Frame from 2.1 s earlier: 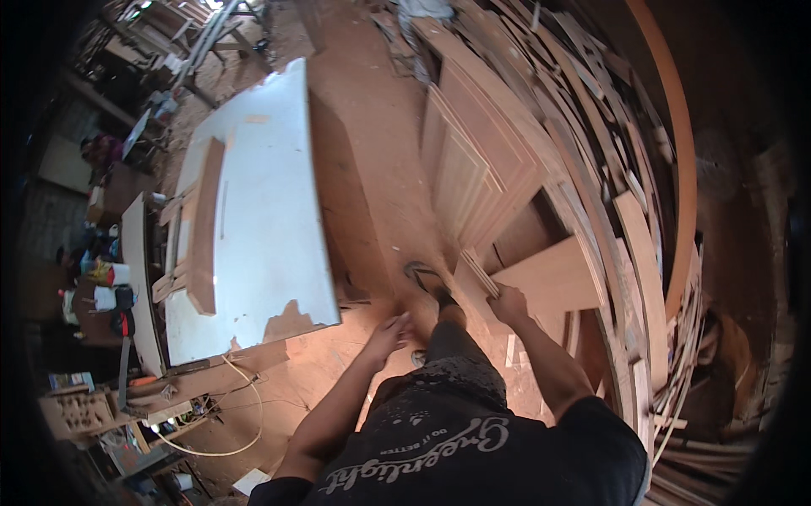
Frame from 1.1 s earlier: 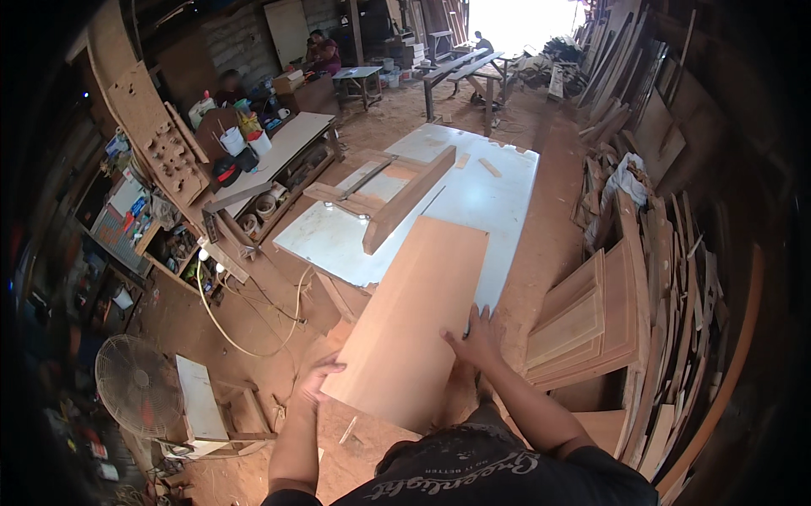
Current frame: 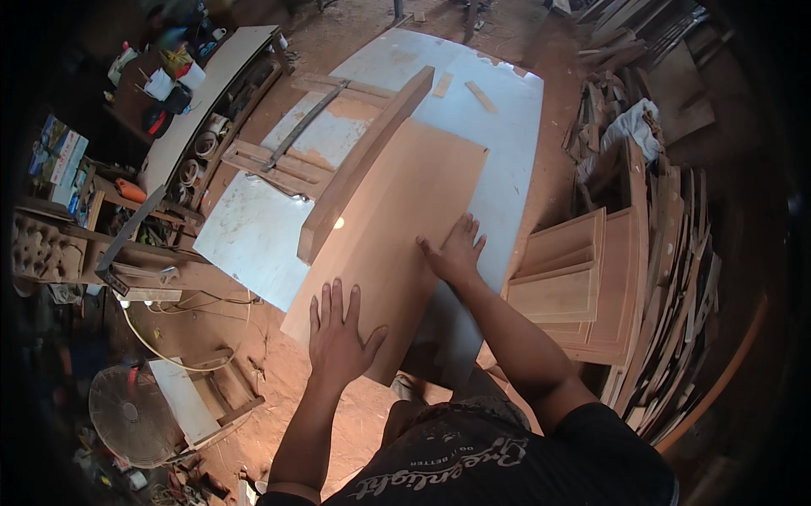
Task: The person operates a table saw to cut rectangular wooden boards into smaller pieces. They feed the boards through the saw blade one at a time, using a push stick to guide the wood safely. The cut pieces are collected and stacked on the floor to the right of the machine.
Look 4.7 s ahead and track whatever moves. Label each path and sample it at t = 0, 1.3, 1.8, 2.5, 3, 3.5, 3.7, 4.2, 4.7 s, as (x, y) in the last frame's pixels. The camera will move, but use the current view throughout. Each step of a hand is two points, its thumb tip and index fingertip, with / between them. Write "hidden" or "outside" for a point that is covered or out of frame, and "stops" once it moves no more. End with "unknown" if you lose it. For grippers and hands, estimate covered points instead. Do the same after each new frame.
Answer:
long rectangular wooden panel: (394, 240) (476, 106) (492, 215) (339, 347) (365, 290) (403, 204) (415, 172) (459, 114) (492, 166)
left hand: (382, 329)/(353, 288) (492, 160)/(468, 130) (487, 339)/(506, 288) (261, 403)/(269, 387) (284, 367)/(259, 358) (407, 280)/(384, 243) (426, 236)/(403, 204) (456, 158)/(435, 135) (512, 234)/(488, 200)
right hand: (418, 241)/(467, 216) (509, 195)/(510, 197) (541, 246)/(522, 249) (370, 326)/(424, 293) (400, 261)/(453, 241) (440, 190)/(482, 177) (452, 162)/(489, 154) (504, 160)/(519, 160) (530, 226)/(519, 225)

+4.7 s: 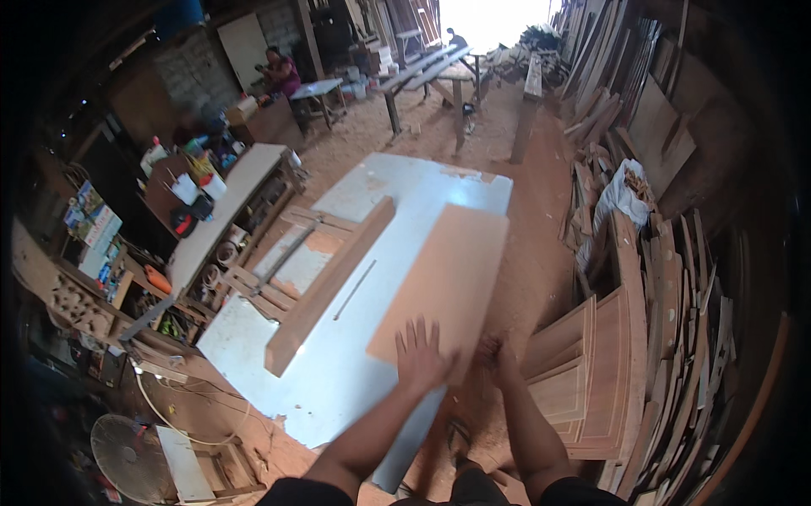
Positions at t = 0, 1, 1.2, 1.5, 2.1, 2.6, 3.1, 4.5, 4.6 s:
long rectangular wooden panel: (446, 285) (245, 501) (272, 486) (281, 453) (321, 381) (368, 295) (404, 234) (287, 452) (288, 448)
left hand: (457, 350)/(433, 321) outside/(188, 485) outside/(241, 496) (253, 486)/(256, 477) (314, 441)/(298, 413) (374, 351)/(356, 324) (406, 280)/(388, 260) (236, 478)/(252, 476) (237, 475)/(253, 473)
right hand: (493, 335)/(485, 336) (319, 486)/(293, 487) (334, 489)/(309, 474) (338, 424)/(386, 393) (379, 345)/(424, 322) (409, 278)/(448, 264) (452, 300)/(473, 290) (326, 426)/(370, 399) (326, 423)/(371, 396)

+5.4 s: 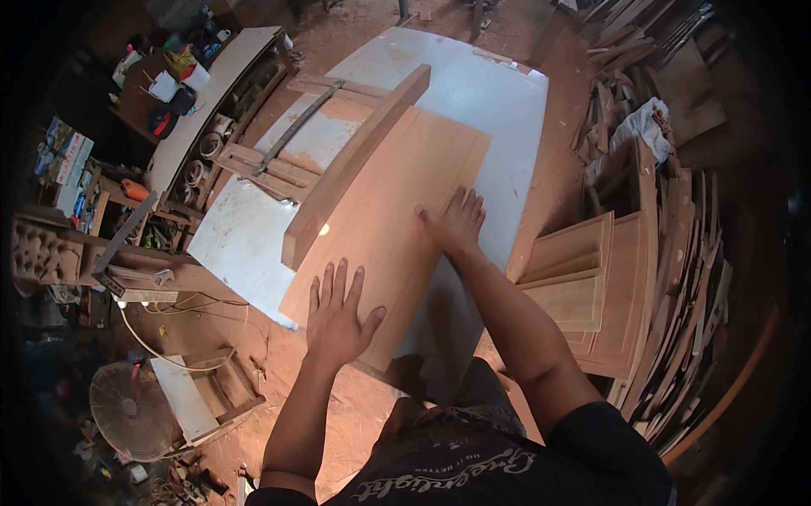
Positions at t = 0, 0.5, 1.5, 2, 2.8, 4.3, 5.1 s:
long rectangular wooden panel: (393, 230) (434, 150) (506, 179) (476, 285) (498, 338) (438, 329) (450, 386)
pair of thin wooden offcut strips: hidden hidden hidden hidden hidden (491, 305) (657, 380)
left hand: (381, 310)/(357, 269) (432, 208)/(408, 175) (507, 257)/(482, 222) (410, 336)/(393, 324) (510, 401)/(525, 386) (372, 396)/(358, 378) (504, 453)/(525, 447)
right hand: (418, 211)/(464, 187) (455, 146)/(490, 136) (516, 248)/(519, 239) (489, 329)/(505, 305) (567, 347)/(582, 328) (459, 373)/(482, 344) (602, 422)/(617, 393)

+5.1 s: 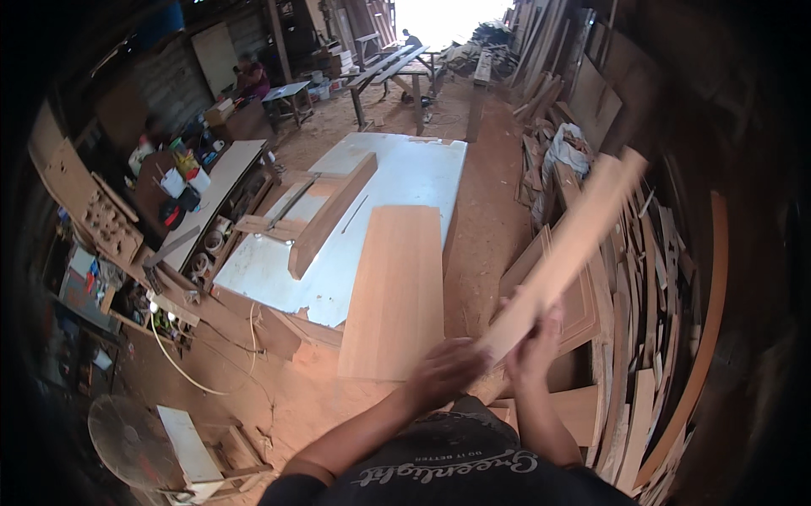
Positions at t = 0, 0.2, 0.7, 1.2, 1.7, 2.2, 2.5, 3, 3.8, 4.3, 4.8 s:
long rectangular wooden panel: (395, 291) (395, 291) (384, 294) (411, 288) (410, 246) (414, 212) (423, 199) (440, 208) (409, 264) (427, 234) (441, 199)
pair of thin wooden offcut strips: (564, 257) (653, 342) hidden hidden hidden hidden hidden hidden hidden hidden hidden
left hand: (474, 377)/(485, 358) (514, 405)/(536, 358) (408, 387)/(412, 341) (371, 296)/(362, 275) (378, 255)/(365, 239) (392, 226)/(379, 214) (402, 207)/(389, 196) (417, 234)/(398, 216) (387, 271)/(369, 252) unknown
right hand: (540, 309)/(546, 290) (649, 343)/(660, 332) (555, 308)/(551, 307) (517, 294)/(524, 297) (508, 286)/(512, 287) (513, 255)/(519, 260) (513, 236)/(519, 237) (543, 252)/(557, 250) (519, 295)/(522, 285) (534, 260)/(526, 266) (524, 238)/(522, 237)

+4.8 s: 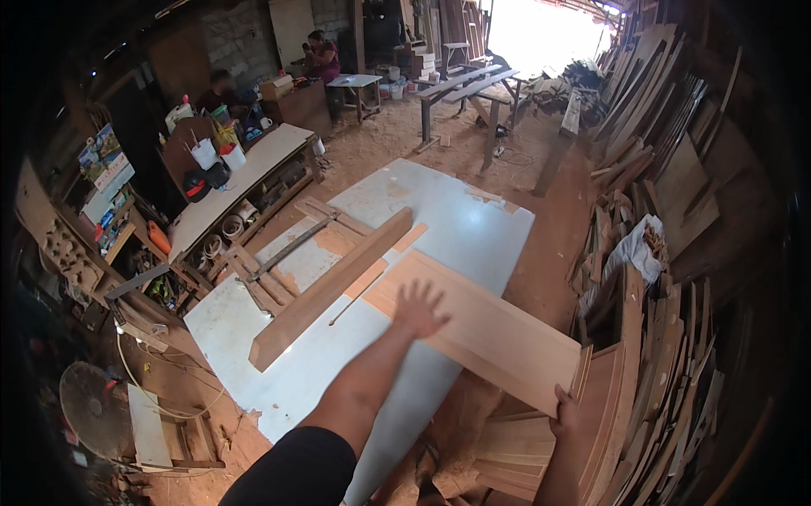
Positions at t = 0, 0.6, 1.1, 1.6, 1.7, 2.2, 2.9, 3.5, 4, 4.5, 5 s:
long rectangular wooden panel: (479, 326) (654, 383) (394, 423) (414, 401) (416, 395) (456, 343) (486, 365) (435, 415) (427, 384) (456, 338) (523, 357)
left hand: (460, 324)/(449, 293) (520, 470)/(528, 442) (367, 455)/(379, 459) (369, 391)/(356, 355) (377, 384)/(365, 346) (430, 321)/(416, 292) (439, 391)/(418, 352) (409, 425)/(399, 381) (404, 388)/(390, 348) (447, 332)/(431, 299) (512, 354)/(504, 317)
right hand: (562, 390)/(561, 381) (554, 467)/(551, 458) (494, 496)/(496, 490) (510, 456)/(519, 453) (515, 448)/(524, 447) (547, 388)/(551, 391) (572, 444)/(587, 431) (532, 476)/(532, 466) (536, 445)/(537, 437) (547, 389)/(541, 390) (591, 418)/(579, 416)

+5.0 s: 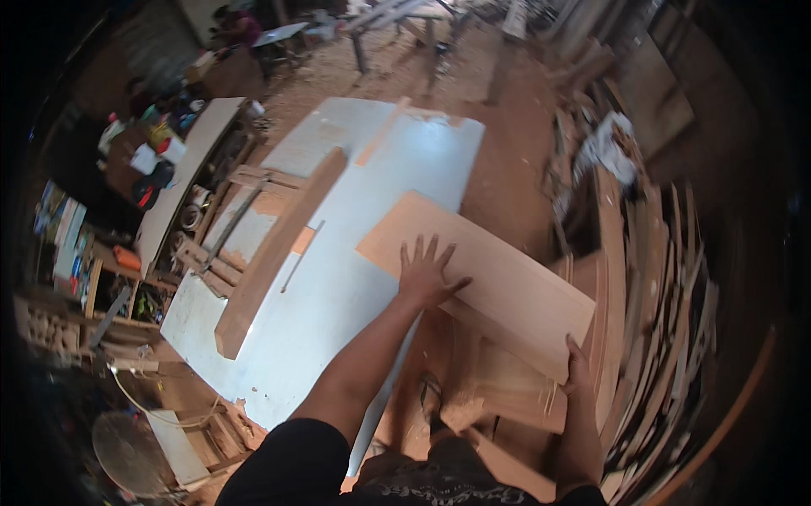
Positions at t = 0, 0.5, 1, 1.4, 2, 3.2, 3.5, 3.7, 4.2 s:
long rectangular wooden panel: (484, 278) (576, 353) (555, 344) stops
small raised wooden panels: (503, 380) (503, 380) (524, 367) (442, 410) (455, 401) (461, 417) (475, 407) (504, 377) (511, 380)
left hand: (468, 280)/(451, 241) (460, 384)/(458, 360) (420, 421)/(420, 406) (428, 421)/(439, 415) (421, 431)/(437, 413) (421, 442)/(441, 425) (481, 399)/(484, 402) (490, 402)/(492, 395) (416, 466)/(424, 451)
right hand: (572, 334)/(560, 331) (627, 378)/(621, 392) (517, 383)/(522, 386) (455, 472)/(462, 451) (442, 478)/(452, 459) outside/(503, 488) (484, 460)/(496, 447) (511, 421)/(517, 413) (548, 486)/(563, 481)

